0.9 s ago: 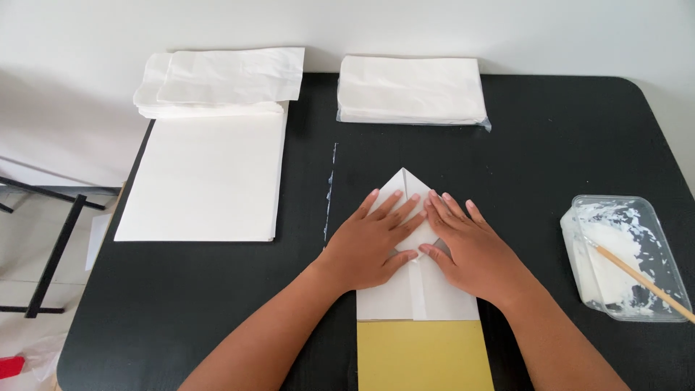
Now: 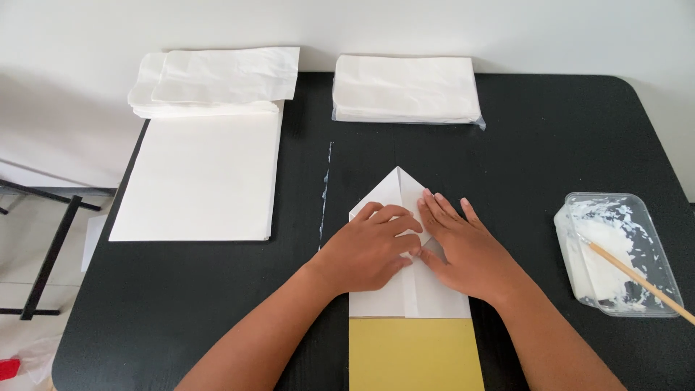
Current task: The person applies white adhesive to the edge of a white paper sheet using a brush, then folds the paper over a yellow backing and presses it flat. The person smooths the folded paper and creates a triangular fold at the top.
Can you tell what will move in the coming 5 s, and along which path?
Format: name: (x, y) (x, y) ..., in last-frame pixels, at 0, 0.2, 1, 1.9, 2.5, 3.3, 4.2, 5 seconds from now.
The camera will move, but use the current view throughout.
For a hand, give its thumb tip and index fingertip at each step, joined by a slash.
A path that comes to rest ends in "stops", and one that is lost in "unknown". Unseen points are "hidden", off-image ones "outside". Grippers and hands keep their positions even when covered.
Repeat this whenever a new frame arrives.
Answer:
left hand: (407, 261)/(411, 256) (406, 257)/(409, 258) (424, 262)/(415, 204) (425, 269)/(416, 203) (425, 270)/(416, 203) (425, 270)/(415, 204) (425, 269)/(416, 204) (427, 286)/(415, 202)
right hand: (415, 250)/(417, 208) (420, 247)/(417, 207) (424, 244)/(416, 204) (419, 244)/(416, 206) (418, 242)/(416, 205) (414, 243)/(418, 206) (413, 244)/(417, 205) (400, 249)/(420, 201)

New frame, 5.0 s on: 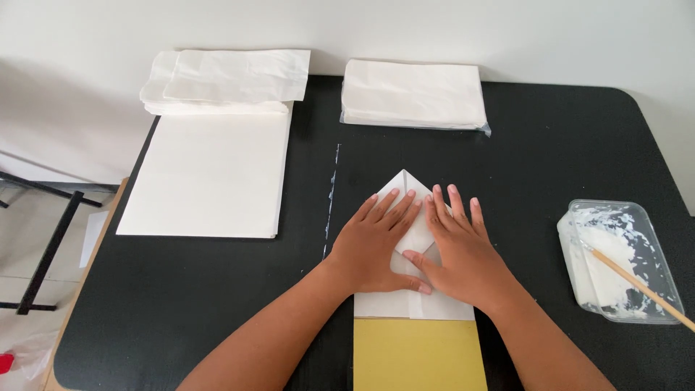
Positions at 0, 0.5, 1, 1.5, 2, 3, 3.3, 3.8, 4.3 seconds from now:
left hand: (431, 287)/(420, 204) (430, 292)/(420, 206) (401, 237)/(401, 187) (398, 223)/(392, 181) (412, 237)/(402, 192) (416, 246)/(414, 201) (414, 249)/(416, 208) (409, 273)/(418, 260) (392, 251)/(403, 231)
right hand: (405, 251)/(426, 203) (402, 258)/(426, 200) (406, 262)/(423, 203) (408, 261)/(419, 206) (409, 256)/(415, 209) (412, 247)/(416, 206) (405, 257)/(419, 209) (393, 281)/(423, 207) (396, 278)/(424, 208)

